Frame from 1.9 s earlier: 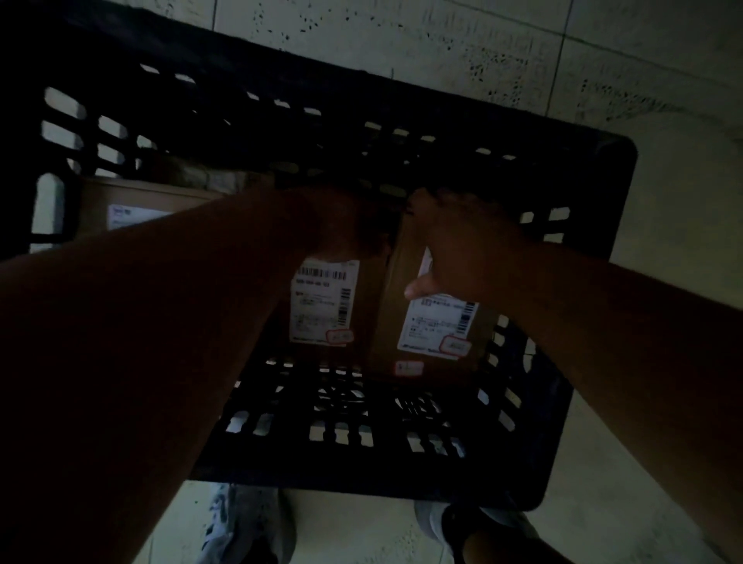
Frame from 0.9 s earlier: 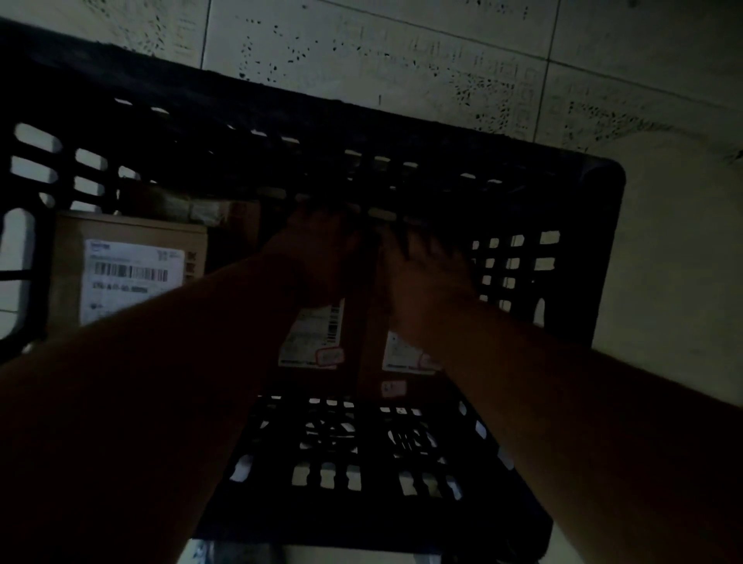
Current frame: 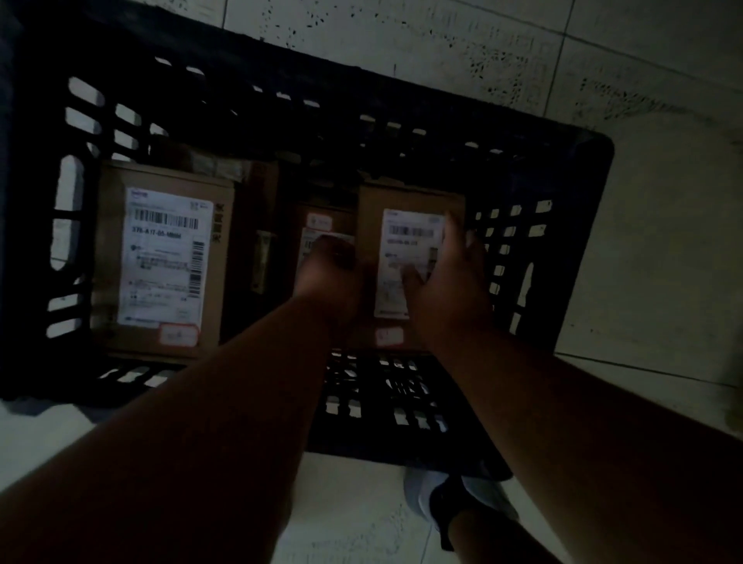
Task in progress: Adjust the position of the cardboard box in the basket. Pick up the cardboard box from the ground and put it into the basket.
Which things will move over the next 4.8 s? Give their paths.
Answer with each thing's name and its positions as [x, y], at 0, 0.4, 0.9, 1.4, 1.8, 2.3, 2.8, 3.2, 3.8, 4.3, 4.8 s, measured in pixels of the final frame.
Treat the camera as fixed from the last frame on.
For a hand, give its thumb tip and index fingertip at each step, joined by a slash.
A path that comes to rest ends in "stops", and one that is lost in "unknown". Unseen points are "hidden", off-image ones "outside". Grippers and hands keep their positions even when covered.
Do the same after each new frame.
flat cardboard box with shipping label and two red stickers: [409, 267] [429, 268] [426, 274] [421, 278] [420, 281] [404, 278] [353, 277] [324, 273] [331, 260] stops
left hand: [371, 258]/[361, 252] [387, 263]/[388, 265] [397, 309]/[366, 267] [392, 311]/[375, 309] [415, 333]/[383, 314] [400, 337]/[378, 322] [323, 307]/[305, 269] [347, 329]/[348, 269] [353, 354]/[372, 267] unknown
right hand: [406, 266]/[451, 207] [421, 274]/[452, 201] [383, 318]/[420, 234] [405, 255]/[409, 182] [398, 256]/[404, 181] [361, 243]/[375, 190] [383, 235]/[410, 202] [354, 258]/[380, 197] [407, 302]/[438, 165] unknown

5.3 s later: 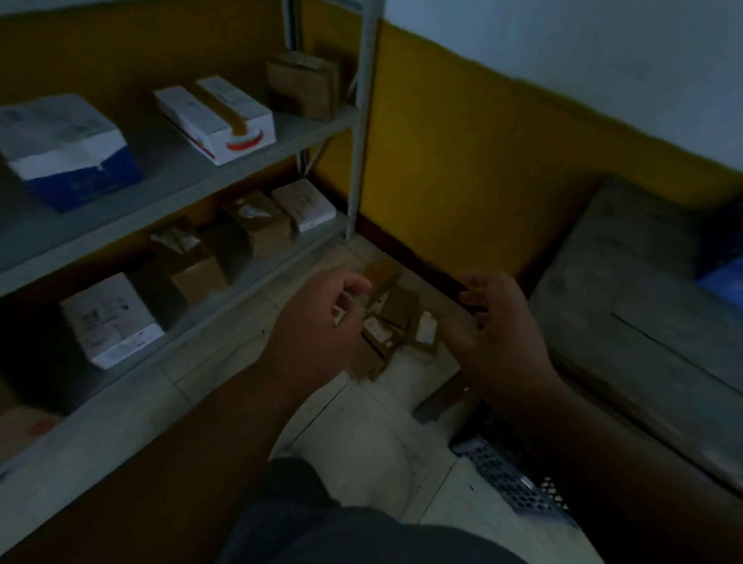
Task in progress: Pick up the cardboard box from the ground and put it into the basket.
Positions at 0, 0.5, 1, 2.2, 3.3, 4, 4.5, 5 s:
flat cardboard box with shipping label and one red sticker: [363, 358] [363, 358] [363, 358] [350, 326] [208, 357] [53, 556] [131, 558] [133, 556]
left hand: [354, 305]/[371, 287] [372, 203]/[384, 195] [367, 298]/[375, 292] [358, 297]/[347, 301] [189, 360]/[206, 373] outside outside/[123, 563] outside
right hand: [437, 318]/[455, 279] [402, 205]/[418, 187] [380, 305]/[392, 300] [372, 318]/[369, 331] [222, 348]/[215, 360] [73, 524]/[76, 524] [146, 536]/[147, 536] outside/[142, 553]

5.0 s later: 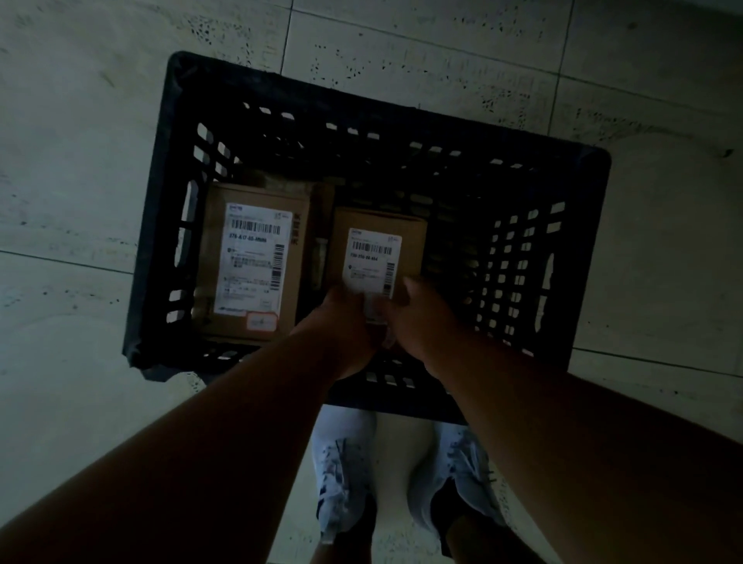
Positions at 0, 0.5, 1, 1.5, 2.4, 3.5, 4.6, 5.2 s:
left hand: [385, 322]/[366, 295] [402, 309]/[407, 281] unknown
right hand: [370, 296]/[382, 281] [405, 278]/[437, 228] unknown

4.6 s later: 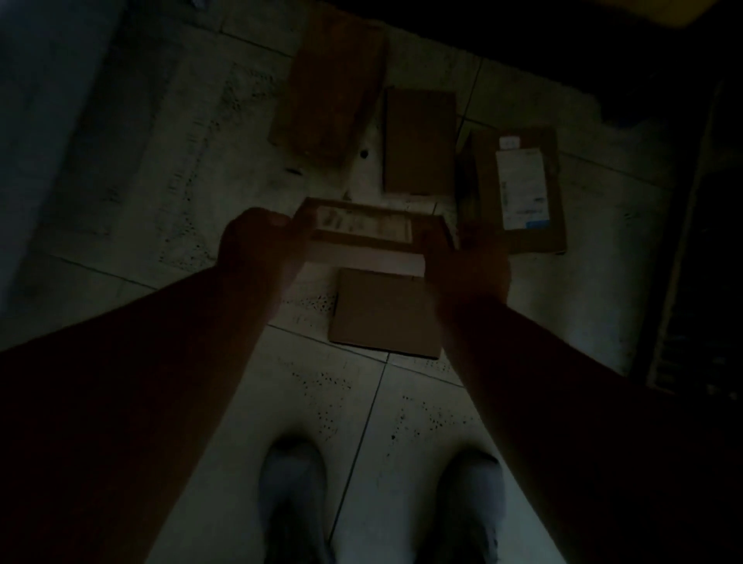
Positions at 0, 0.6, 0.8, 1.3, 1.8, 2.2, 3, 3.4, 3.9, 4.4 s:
flat cardboard box with shipping label and two red stickers: [369, 234] hidden hidden hidden hidden hidden hidden hidden outside outside

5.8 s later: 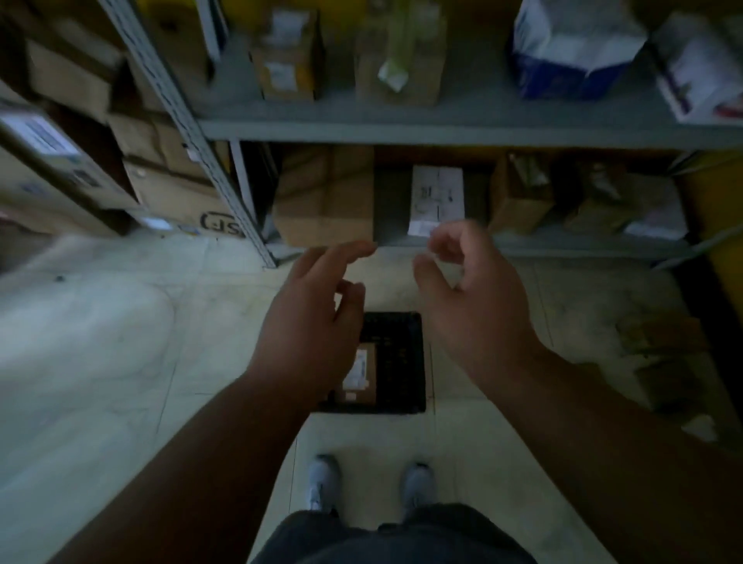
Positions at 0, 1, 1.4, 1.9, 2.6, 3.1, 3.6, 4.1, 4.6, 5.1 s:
long cardboard box with yellow tape: [659, 334] [659, 334] [659, 334] [659, 334] [659, 334] [659, 334] [661, 335] outside outside outside
left hand: [359, 283]/[378, 240] outside outside outside outside outside [657, 325]/[654, 313] outside outside outside

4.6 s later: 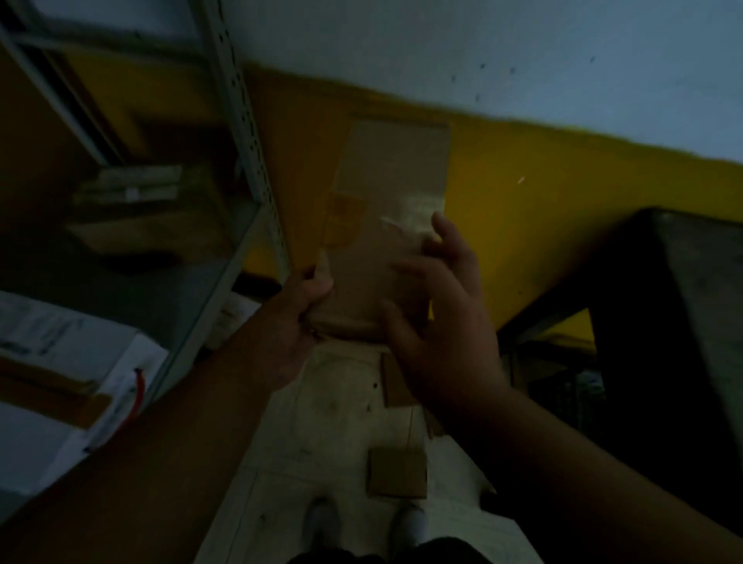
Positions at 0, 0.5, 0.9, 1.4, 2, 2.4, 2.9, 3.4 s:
long cardboard box with yellow tape: [381, 230] [392, 268] [343, 480] hidden hidden hidden hidden outside
left hand: [339, 284]/[348, 271] [347, 385]/[391, 343] outside unknown
right hand: [382, 304]/[391, 272] [529, 322]/[558, 198] outside/[432, 523] unknown

